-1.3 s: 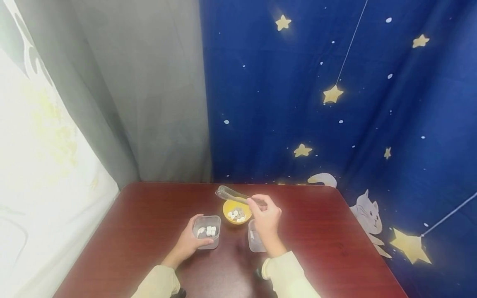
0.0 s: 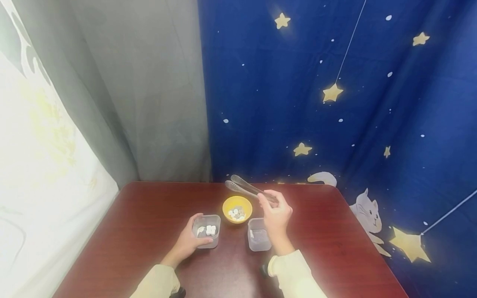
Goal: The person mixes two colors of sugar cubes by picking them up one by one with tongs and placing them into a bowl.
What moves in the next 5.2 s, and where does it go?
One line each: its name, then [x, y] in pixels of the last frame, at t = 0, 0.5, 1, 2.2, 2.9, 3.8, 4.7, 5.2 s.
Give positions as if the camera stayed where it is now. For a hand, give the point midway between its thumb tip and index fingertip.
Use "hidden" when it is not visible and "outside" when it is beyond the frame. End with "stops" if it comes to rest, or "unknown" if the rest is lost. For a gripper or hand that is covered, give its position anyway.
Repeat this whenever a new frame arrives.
metal tongs: [250, 190] [231, 208] [222, 217] [217, 225] [217, 224] [218, 222] [230, 206] [237, 198]
white sugar cube: hidden hidden hidden hidden hidden hidden [211, 203] [219, 194]
right hand: [258, 193] [237, 205] [226, 214] [216, 223] [216, 223] [218, 219] [234, 204] [244, 199]

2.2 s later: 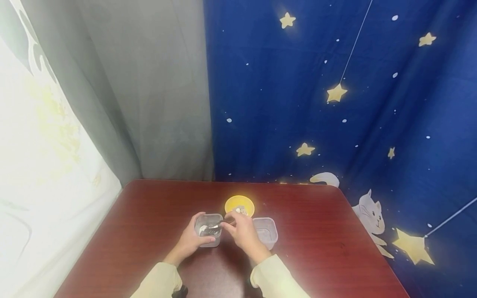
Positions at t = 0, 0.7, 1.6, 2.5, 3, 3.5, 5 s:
metal tongs: [220, 224] [220, 224] [220, 222] [232, 205] [241, 197] [249, 190] [246, 197]
white sugar cube: hidden hidden hidden [214, 203] [222, 193] [230, 183] [243, 207]
right hand: [218, 223] [219, 222] [221, 219] [237, 204] [248, 199] [257, 192] [253, 198]

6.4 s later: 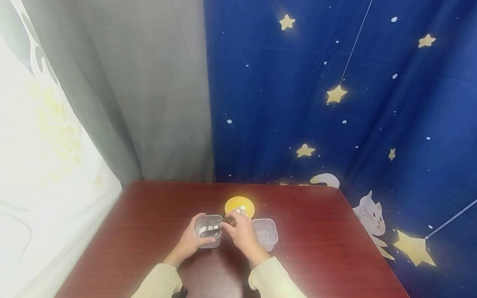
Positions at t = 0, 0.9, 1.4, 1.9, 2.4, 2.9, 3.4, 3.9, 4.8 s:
metal tongs: [220, 224] [219, 225] [222, 222] [228, 214] [235, 207] [246, 194] [252, 181] [254, 180] [234, 204]
white sugar cube: [210, 228] hidden hidden [212, 213] [217, 205] [226, 190] [232, 175] [233, 210] hidden
right hand: [218, 222] [217, 223] [221, 219] [230, 212] [241, 207] [254, 194] [261, 183] [263, 183] [241, 200]

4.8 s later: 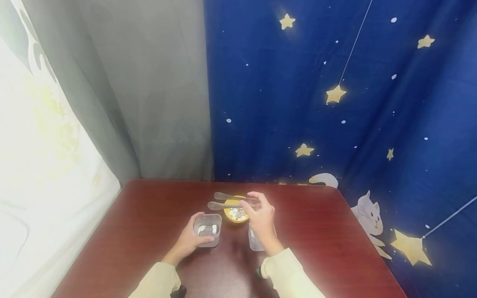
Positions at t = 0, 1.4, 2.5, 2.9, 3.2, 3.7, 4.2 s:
metal tongs: [233, 202] [219, 223] [222, 219] [223, 217] [228, 213] [236, 202] [244, 196]
white sugar cube: [215, 231] hidden hidden hidden [212, 215] [219, 227] [227, 240]
right hand: [239, 198] [217, 219] [221, 215] [224, 213] [231, 209] [243, 200] [251, 195]

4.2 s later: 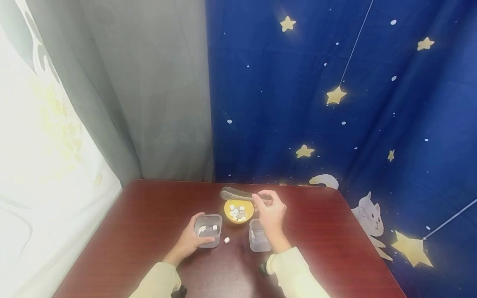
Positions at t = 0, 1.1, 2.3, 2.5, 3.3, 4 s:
metal tongs: [244, 196] [247, 221] [244, 238] [244, 237] [247, 226] [252, 205]
white sugar cube: [227, 240] [227, 240] [228, 241] [228, 240] [230, 225] [234, 202]
right hand: [252, 195] [253, 219] [247, 235] [247, 236] [252, 225] [258, 205]

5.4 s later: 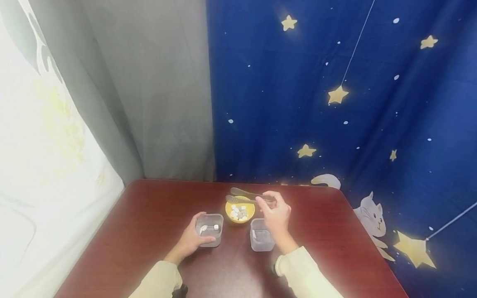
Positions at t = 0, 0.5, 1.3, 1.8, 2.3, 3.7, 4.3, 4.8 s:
metal tongs: [249, 197] [233, 208] [225, 218] [221, 223] [221, 222] [230, 208] [240, 196] [251, 190]
white sugar cube: [216, 227] [216, 227] hidden hidden hidden [213, 209] [222, 194] [231, 187]
right hand: [256, 197] [237, 204] [222, 213] [217, 217] [218, 217] [234, 205] [248, 195] [257, 190]

